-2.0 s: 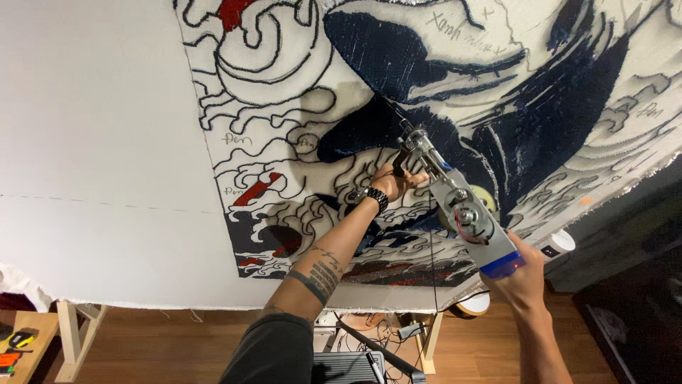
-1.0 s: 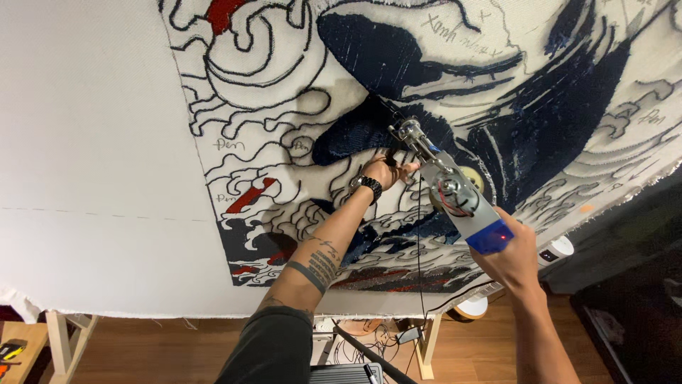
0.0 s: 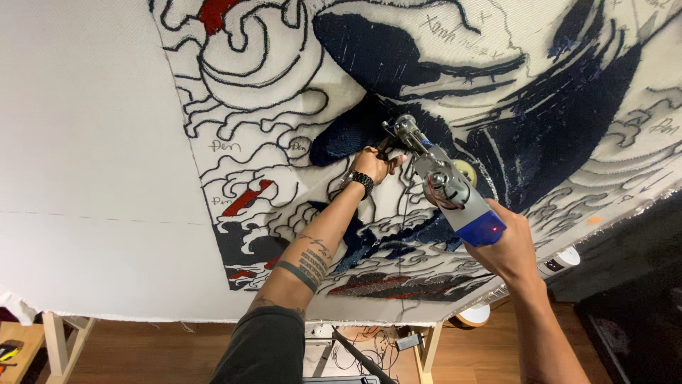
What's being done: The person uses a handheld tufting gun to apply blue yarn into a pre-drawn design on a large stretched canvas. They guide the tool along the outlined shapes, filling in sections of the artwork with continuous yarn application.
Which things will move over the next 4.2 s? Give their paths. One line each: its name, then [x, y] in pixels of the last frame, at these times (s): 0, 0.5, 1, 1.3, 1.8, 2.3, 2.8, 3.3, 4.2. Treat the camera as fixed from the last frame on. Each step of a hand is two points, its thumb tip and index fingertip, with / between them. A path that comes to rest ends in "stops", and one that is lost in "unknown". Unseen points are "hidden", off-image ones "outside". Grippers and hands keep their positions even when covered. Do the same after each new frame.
blue and silver tufting gun: [447, 186] [450, 184] [448, 185] [447, 190] [441, 191] [441, 186] [434, 182] stops
left hand: [405, 158]/[396, 163] [397, 157]/[383, 167] [385, 153]/[379, 160] [394, 165]/[378, 161] [383, 161]/[376, 152] [383, 164]/[374, 157] [385, 149]/[370, 151] [390, 142]/[372, 153] [370, 147]/[363, 160]
right hand: [464, 239]/[470, 218] [475, 232]/[478, 222] [466, 236]/[475, 215] [461, 242]/[469, 235] [458, 239]/[465, 238] [463, 243]/[472, 219] [457, 237]/[461, 204] [455, 239]/[463, 221] [452, 236]/[456, 219]

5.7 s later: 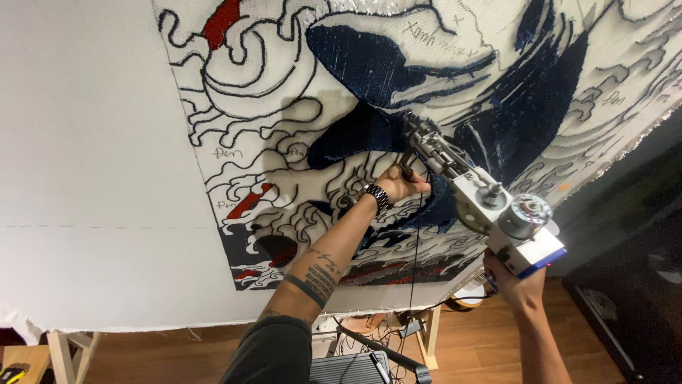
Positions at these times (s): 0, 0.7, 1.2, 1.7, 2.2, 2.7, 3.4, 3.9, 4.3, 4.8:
blue and silver tufting gun: [490, 205] [444, 196] [441, 189] [428, 176] [436, 161] [431, 161] [425, 165] [421, 165] [415, 162] [456, 175]
left hand: [429, 187]/[426, 185] [405, 170]/[409, 171] [411, 171]/[405, 165] [400, 154]/[384, 159] [385, 148]/[372, 149] [381, 142]/[365, 144] [353, 142]/[356, 140] [366, 134]/[357, 140] [356, 129]/[339, 144] [406, 154]/[408, 145]
right hand: [479, 258]/[489, 254] [463, 242]/[472, 238] [463, 239]/[468, 227] [459, 225]/[461, 184] [458, 206]/[467, 209] [456, 201]/[465, 210] [447, 213]/[454, 208] [445, 211]/[449, 210] [434, 210]/[440, 207] [448, 216]/[459, 205]

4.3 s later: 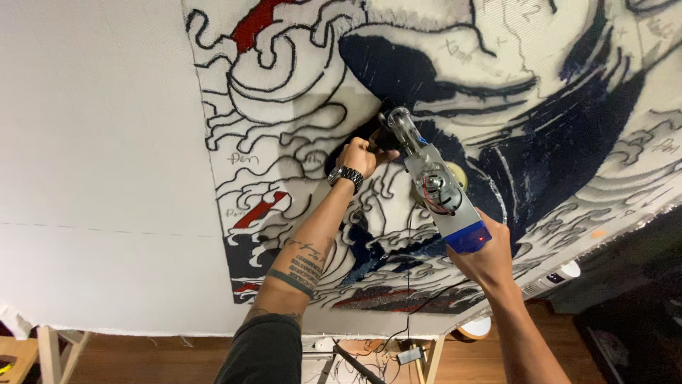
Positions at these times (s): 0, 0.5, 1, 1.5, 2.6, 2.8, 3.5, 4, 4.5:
blue and silver tufting gun: [436, 185] [477, 202] [520, 228] [540, 234] [534, 224] [535, 221] [517, 218] [511, 218] [523, 219]
left hand: [378, 146]/[359, 159] [425, 176]/[427, 167] [426, 186]/[418, 181] [452, 198]/[454, 206] [445, 196]/[446, 205] [448, 197]/[428, 207] [446, 197]/[428, 202] [442, 197]/[409, 197] [454, 198]/[421, 214]
right hand: [453, 236]/[459, 234] [468, 244]/[479, 234] [508, 276]/[515, 267] [529, 285]/[531, 271] [527, 278]/[511, 252] [531, 276]/[512, 253] [528, 267]/[508, 250] [522, 264]/[502, 249] [531, 276]/[510, 262]

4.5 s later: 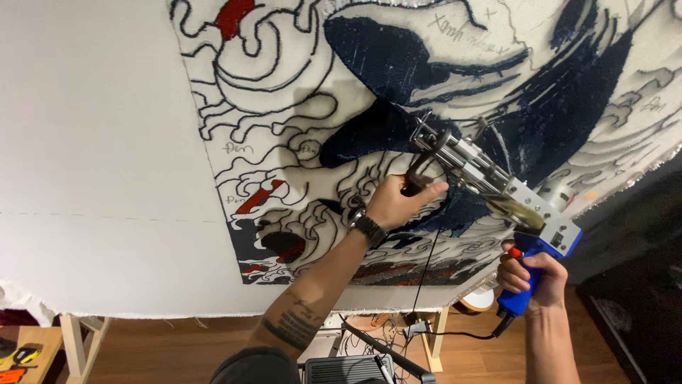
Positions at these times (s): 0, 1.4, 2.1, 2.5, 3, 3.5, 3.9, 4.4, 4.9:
blue and silver tufting gun: [516, 205] [558, 228] [562, 233] [571, 233] [569, 233] [572, 236] [575, 242] [567, 242] [562, 225]
left hand: [443, 187]/[410, 205] [434, 157]/[438, 154] [444, 161]/[436, 166] [452, 157]/[453, 156] [449, 160]/[451, 163] [462, 162]/[463, 161] [454, 172]/[455, 172] [449, 177]/[447, 180] [463, 206]/[432, 158]
right hand: [526, 260]/[504, 248] [570, 285]/[539, 262] [572, 288]/[542, 263] [578, 290]/[547, 262] [576, 291]/[544, 263] [580, 293]/[548, 266] [583, 297]/[550, 267] [577, 297]/[546, 272] [574, 281]/[552, 269]

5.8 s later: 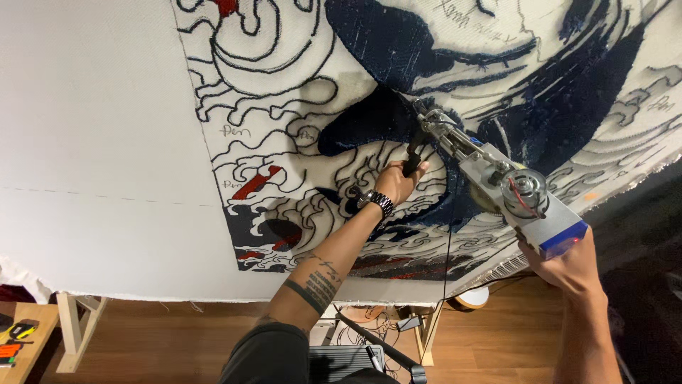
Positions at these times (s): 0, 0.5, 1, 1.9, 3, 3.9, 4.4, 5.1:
blue and silver tufting gun: [501, 186] [498, 182] [485, 173] [477, 152] [461, 161] [469, 164] [476, 167] [516, 204]
left hand: [427, 164]/[423, 179] [427, 164]/[423, 169] [427, 159]/[417, 175] [396, 141]/[390, 150] [389, 139]/[381, 133] [392, 139]/[384, 149] [410, 144]/[402, 149] [452, 183]/[452, 176]
right hand: [521, 242]/[524, 217] [517, 230]/[532, 236] [507, 223]/[524, 227] [469, 204]/[476, 221] [456, 217]/[469, 224] [446, 224]/[438, 221] [450, 218]/[453, 230] [495, 268]/[494, 244]

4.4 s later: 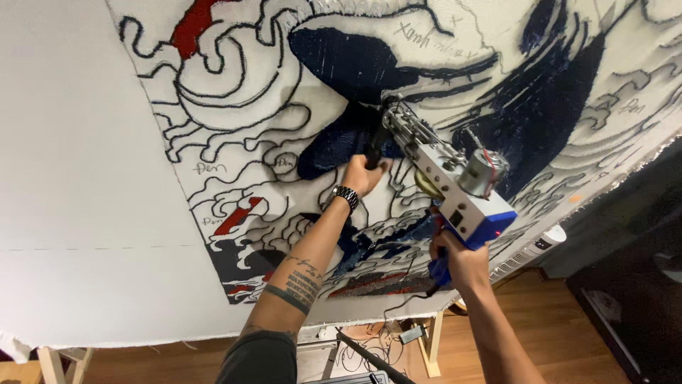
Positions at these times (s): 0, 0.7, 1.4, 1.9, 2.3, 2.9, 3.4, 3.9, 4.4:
blue and silver tufting gun: [452, 181] [493, 215] [486, 202] [482, 198] [465, 183] [447, 180] [457, 176] [468, 181] [491, 182]
left hand: [387, 162]/[380, 167] [431, 199]/[430, 191] [413, 203]/[410, 196] [407, 201]/[406, 200] [411, 187]/[407, 186] [414, 172]/[404, 171] [414, 166]/[403, 166] [409, 173]/[407, 168] [425, 184]/[423, 175]
right hand: [431, 236]/[434, 248] [480, 281]/[476, 257] [477, 274]/[469, 244] [470, 268]/[463, 238] [450, 245]/[455, 226] [431, 238]/[431, 252] [436, 231]/[439, 239] [450, 235]/[456, 236] [487, 248]/[480, 226]

